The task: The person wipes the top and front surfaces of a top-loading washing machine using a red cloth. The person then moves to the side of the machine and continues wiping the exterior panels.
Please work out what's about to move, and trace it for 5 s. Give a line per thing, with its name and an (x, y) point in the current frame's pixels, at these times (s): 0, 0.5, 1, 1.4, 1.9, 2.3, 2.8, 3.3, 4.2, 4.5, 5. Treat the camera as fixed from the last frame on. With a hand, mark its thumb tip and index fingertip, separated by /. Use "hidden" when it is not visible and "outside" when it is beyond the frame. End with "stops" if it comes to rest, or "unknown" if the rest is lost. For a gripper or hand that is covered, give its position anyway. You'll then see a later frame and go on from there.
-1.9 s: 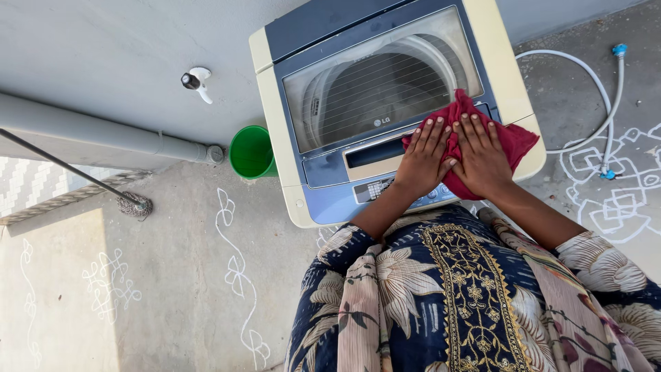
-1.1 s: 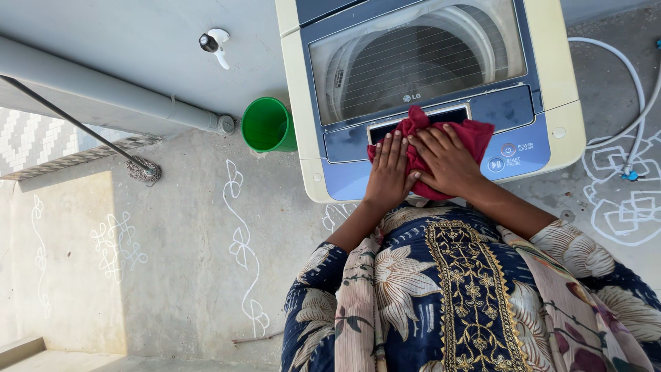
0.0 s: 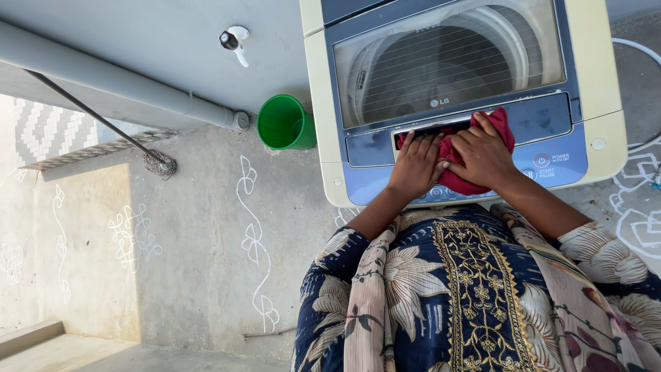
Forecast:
red cloth: (460, 151) (438, 155) (455, 162) (454, 161) (445, 157) (454, 157) (450, 157) (447, 156) (448, 160) (420, 142) (467, 129)
left hand: (448, 162)/(440, 134) (426, 189)/(409, 148) (439, 187)/(423, 146) (447, 184)/(434, 144) (439, 173)/(424, 141) (450, 175)/(436, 141) (449, 173)/(433, 141) (440, 172)/(427, 144) (440, 171)/(432, 146) (405, 145)/(395, 122) (449, 129)/(454, 77)
right hand: (443, 164)/(454, 140) (415, 174)/(421, 143) (449, 165)/(478, 146) (449, 161)/(460, 140) (435, 155)/(448, 141) (445, 152)/(455, 140) (444, 153)/(453, 143) (440, 150)/(451, 145) (444, 151)/(448, 142) (419, 142)/(417, 122) (489, 112)/(466, 75)

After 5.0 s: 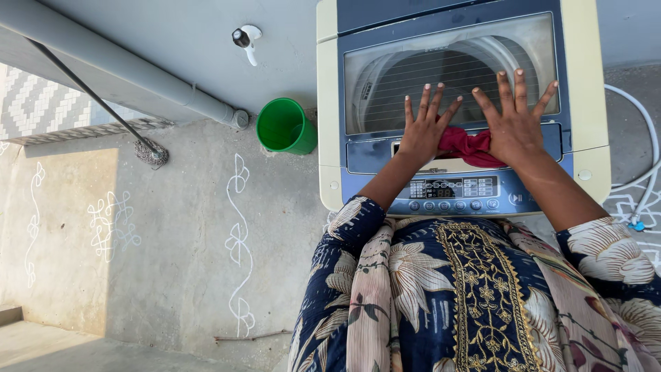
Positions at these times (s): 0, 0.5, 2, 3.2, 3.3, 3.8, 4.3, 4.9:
red cloth: (465, 146) (414, 144) (411, 155) (446, 109) (446, 105) (525, 105) (418, 127) (360, 157)
left hand: (448, 144)/(458, 95) (404, 154)/(392, 107) (430, 172)/(417, 145) (447, 151)/(433, 116) (448, 148)/(434, 114) (506, 175)/(505, 128) (404, 179)/(387, 146) (364, 178)/(350, 152)
right hand: (487, 132)/(469, 94) (423, 133)/(402, 103) (424, 180)/(424, 161) (446, 155)/(444, 126) (447, 151)/(445, 123) (510, 151)/(525, 115) (436, 160)/(441, 127) (370, 179)/(364, 154)

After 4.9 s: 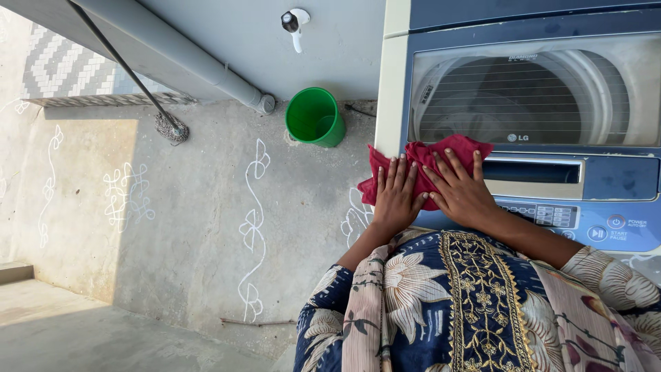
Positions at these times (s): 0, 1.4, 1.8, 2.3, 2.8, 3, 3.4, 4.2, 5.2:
red cloth: (423, 168) (421, 74) (414, 130) (411, 136) (422, 56) (424, 52) (420, 101) (415, 132) (454, 47)
left hand: (426, 192)/(413, 162) (416, 96)/(410, 65) (410, 152)/(404, 124) (408, 156)/(403, 126) (419, 76)/(414, 38) (422, 73)/(414, 33) (417, 125)/(409, 88) (415, 164)/(407, 126) (456, 74)/(438, 37)
right hand: (431, 194)/(428, 165) (417, 106)/(418, 81) (410, 162)/(413, 135) (410, 168)/(414, 141) (416, 89)/(425, 63) (418, 84)/(427, 59) (414, 137)/(422, 108) (399, 179)/(393, 148) (444, 84)/(446, 50)

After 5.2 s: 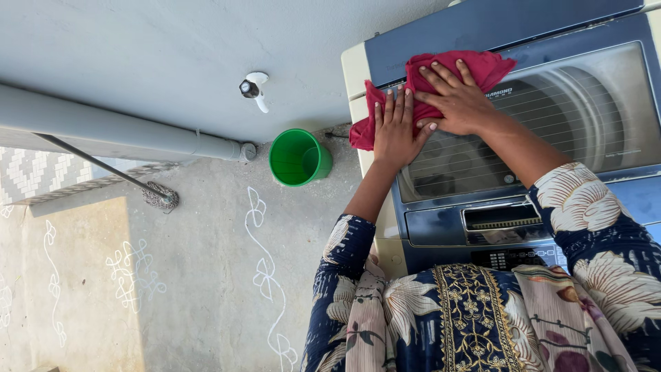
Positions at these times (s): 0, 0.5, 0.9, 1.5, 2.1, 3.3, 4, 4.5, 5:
red cloth: (426, 93) (538, 71) (574, 101) (462, 178) (540, 151) (626, 41) (622, 61) (659, 191) (654, 177)
left hand: (435, 124)/(407, 89) (538, 130)/(520, 78) (564, 171)/(555, 117) (452, 217)/(438, 181) (547, 206)/(517, 159) outside/(647, 20) (655, 106)/(643, 51) (644, 212)/(649, 178) (604, 194)/(581, 148)
right hand: (425, 128)/(417, 93) (521, 105)/(537, 58) (550, 133)/(572, 90) (451, 215)/(448, 176) (529, 168)/(535, 130) (624, 77)/(639, 29) (646, 95)/(647, 56) outside/(660, 208) (622, 198)/(636, 165)

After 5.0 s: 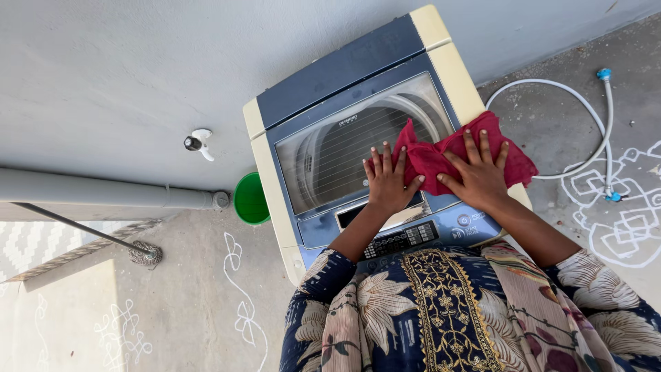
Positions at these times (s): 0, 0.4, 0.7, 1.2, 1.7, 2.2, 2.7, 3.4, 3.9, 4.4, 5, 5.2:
red cloth: (454, 158) (438, 96) (421, 55) (420, 77) (441, 134) (459, 177) (442, 118) (410, 64) (438, 130) (463, 186) (372, 197) (353, 204)
left hand: (424, 176)/(403, 145) (429, 121)/(417, 91) (416, 76)/(407, 52) (415, 103)/(401, 79) (427, 151)/(407, 117) (448, 177)/(433, 144) (435, 130)/(429, 104) (408, 69)/(398, 43) (428, 142)/(417, 107) (449, 204)/(450, 168) (354, 215)/(342, 194) (341, 219)/(323, 200)
right hand: (439, 178)/(447, 152) (437, 119)/(437, 100) (426, 78)/(427, 56) (429, 92)/(428, 70) (447, 160)/(449, 136) (454, 202)/(460, 173) (437, 147)/(442, 114) (416, 75)/(424, 47) (437, 150)/(450, 126) (452, 216)/(467, 193) (370, 228)/(374, 198) (358, 236)/(356, 210)

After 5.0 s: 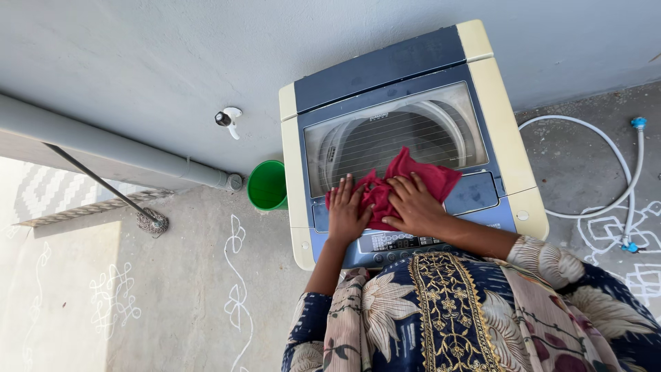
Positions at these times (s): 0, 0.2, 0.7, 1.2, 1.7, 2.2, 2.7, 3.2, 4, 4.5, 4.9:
red cloth: (393, 191) (373, 195) (446, 187) (429, 212) (334, 225) (310, 208) (308, 131) (318, 88) (315, 180) (321, 227) (395, 222)
left hand: (372, 206)/(363, 184) (358, 208)/(344, 186) (424, 209)/(417, 177) (404, 233)/(394, 203) (320, 250)/(306, 225) (296, 229)/(292, 204) (292, 146)/(289, 123) (295, 100)/(287, 80) (293, 197)/(286, 174) (313, 249)/(302, 223) (382, 244)/(372, 215)
right hand: (385, 220)/(395, 193) (372, 226)/(374, 202) (436, 211)/(449, 191) (421, 240)/(435, 217) (332, 256)/(337, 233) (296, 233)/(297, 208) (298, 149)/(302, 131) (300, 102)/(307, 95) (299, 203)/(305, 188) (312, 256)/(315, 235) (386, 255)/(397, 237)

